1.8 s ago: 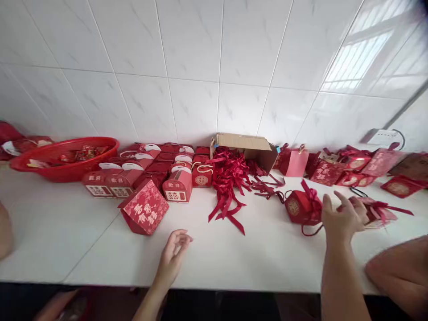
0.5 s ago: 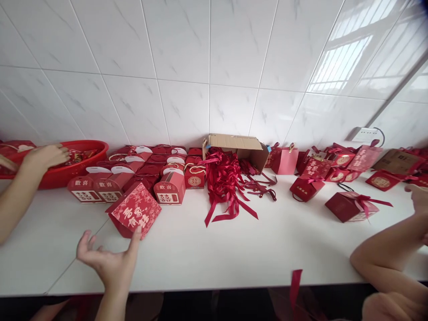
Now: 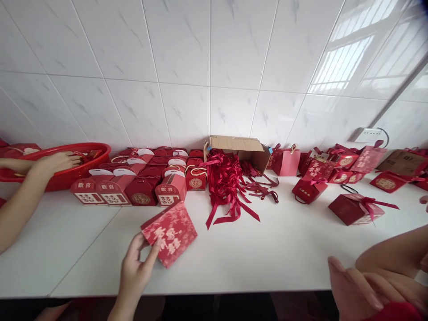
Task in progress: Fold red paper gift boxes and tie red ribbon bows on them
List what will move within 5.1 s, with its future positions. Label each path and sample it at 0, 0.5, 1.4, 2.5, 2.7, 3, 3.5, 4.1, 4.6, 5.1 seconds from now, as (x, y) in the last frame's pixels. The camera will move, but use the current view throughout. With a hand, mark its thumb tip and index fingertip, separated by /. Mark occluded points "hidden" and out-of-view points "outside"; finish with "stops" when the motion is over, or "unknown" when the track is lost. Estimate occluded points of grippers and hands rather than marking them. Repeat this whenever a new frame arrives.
red floral gift box: (170, 234) (194, 235) (190, 235) (189, 234) (190, 235) (190, 235) (187, 241) stops
dark red handle strap: hidden hidden hidden (260, 192) (262, 193) (259, 199) (227, 250) outside outside outside
red satin ribbon: (300, 272) (324, 302) (274, 135) hidden hidden hidden hidden hidden hidden hidden
left hand: (161, 242)/(155, 233) (193, 253)/(182, 234) (187, 258)/(177, 239) (185, 256)/(177, 239) (185, 257)/(177, 240) (185, 257)/(167, 232) (209, 303)/(215, 289) outside (222, 314)/(238, 315) (218, 294)/(225, 304)

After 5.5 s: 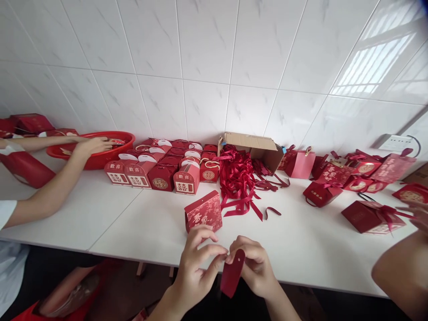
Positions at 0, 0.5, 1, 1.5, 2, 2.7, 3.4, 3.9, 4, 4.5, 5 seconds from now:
red floral gift box: (203, 213) (212, 221) (226, 237) (226, 239) (229, 240) (227, 259) (229, 253) (226, 244) (227, 248) (230, 249) (231, 250)
dark red handle strap: (231, 275) (261, 273) (231, 239) (229, 236) (220, 229) (214, 256) (217, 256) (222, 267) stops
left hand: (219, 253)/(225, 254) (209, 215)/(200, 196) (225, 233)/(227, 230) (223, 236)/(228, 232) (223, 243)/(228, 238) (221, 248)/(228, 245) (222, 252)/(230, 248) (219, 264)/(231, 254) (219, 260)/(228, 253) (219, 255)/(225, 244) (221, 258)/(228, 252)
right hand: (232, 263)/(226, 266) (240, 244)/(239, 249) (234, 234)/(228, 235) (233, 237)/(228, 238) (235, 238)/(242, 232) (233, 259)/(241, 254) (235, 254)/(243, 251) (235, 255)/(246, 256) (234, 257)/(245, 258) (235, 255)/(243, 259) (236, 256)/(244, 261)

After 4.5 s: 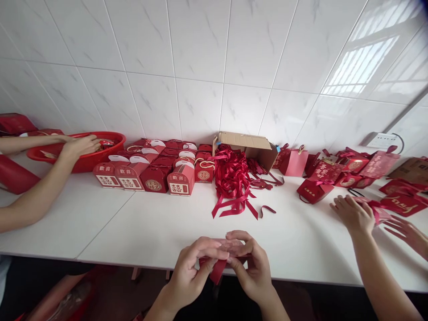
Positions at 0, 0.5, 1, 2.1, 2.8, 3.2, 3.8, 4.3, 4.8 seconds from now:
red floral gift box: (225, 252) (227, 253) (232, 264) (241, 252) (297, 189) (292, 172) stops
red gift box with rounded flaps: (181, 178) (181, 178) (181, 178) (181, 178) (181, 178) (181, 178) (188, 216) (187, 236) (188, 234)
dark red handle strap: (217, 271) (218, 269) (220, 254) (231, 243) hidden hidden hidden hidden hidden
red satin ribbon: hidden hidden hidden hidden hidden hidden hidden (234, 217) (278, 192)
left hand: (215, 257)/(220, 247) (217, 260)/(223, 254) (221, 256)/(223, 244) (229, 249)/(228, 232) (210, 244)/(212, 233) (185, 194)/(173, 184) (177, 210)/(185, 203) (185, 238)/(162, 216) (185, 237)/(170, 220)
right hand: (231, 257)/(238, 260) (231, 257)/(240, 262) (233, 257)/(242, 263) (247, 280)/(246, 248) (293, 203)/(301, 205) (289, 204)/(293, 202) (261, 224)/(258, 219) (235, 219)/(231, 223) (308, 198)/(311, 195)

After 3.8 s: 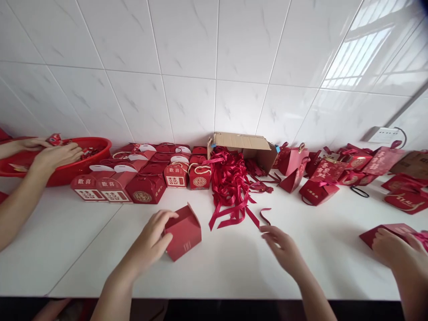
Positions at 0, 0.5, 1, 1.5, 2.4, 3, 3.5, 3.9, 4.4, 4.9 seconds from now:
red gift box with rounded flaps: (182, 233) (180, 259) (182, 256) (197, 251) (213, 242) (211, 242) (215, 252) (209, 246) (209, 243) (208, 247)
red satin ribbon: hidden (234, 230) (284, 206) (301, 312) (248, 286) (240, 268) (234, 267) (252, 241) (225, 246) (228, 259)
left hand: (167, 230)/(177, 220) (177, 267)/(149, 240) (177, 265)/(160, 241) (189, 254)/(185, 233) (213, 244)/(219, 224) (215, 237)/(222, 218) (214, 227)/(223, 226) (200, 226)/(190, 213) (204, 226)/(198, 222) (204, 226)/(199, 224)
right hand: (265, 238)/(260, 231) (235, 233)/(231, 237) (321, 216)/(323, 210) (292, 237)/(296, 229) (239, 239)/(248, 243) (228, 228)/(231, 225) (226, 228)/(226, 214) (278, 230)/(272, 230) (226, 220)/(228, 233) (212, 230)/(216, 244)

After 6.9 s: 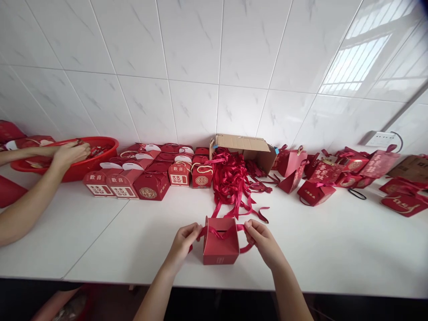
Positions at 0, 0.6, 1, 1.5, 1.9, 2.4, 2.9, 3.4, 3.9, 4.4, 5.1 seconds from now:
left hand: (202, 225)/(196, 242) (194, 224)/(184, 237) (198, 223)/(184, 236) (201, 226)/(189, 240) (200, 230)/(190, 243) (200, 231)/(188, 243) (199, 232)/(195, 240) (65, 263)/(123, 223) (78, 263)/(126, 227) unknown
right hand: (246, 221)/(251, 237) (248, 225)/(246, 231) (249, 224)/(262, 234) (242, 230)/(253, 241) (243, 232)/(254, 244) (247, 234)/(261, 245) (245, 233)/(249, 242) (322, 240)/(300, 219) (328, 246)/(307, 223) (238, 249)/(231, 242) (240, 243)/(237, 240)

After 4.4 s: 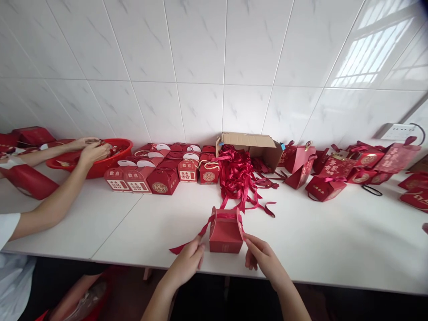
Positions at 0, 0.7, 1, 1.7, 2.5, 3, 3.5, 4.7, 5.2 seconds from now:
red satin ribbon: (226, 216) (223, 217) (225, 219) (225, 218) (226, 219) (226, 216) (226, 216) (228, 217) (229, 199)
right hand: (244, 237)/(237, 232) (246, 231)/(242, 229) (244, 226)/(240, 221) (321, 201)/(305, 199) (257, 220)/(253, 220) (265, 213)/(264, 217) (265, 209)/(264, 213) (258, 174)/(253, 188) (232, 193)/(227, 191)

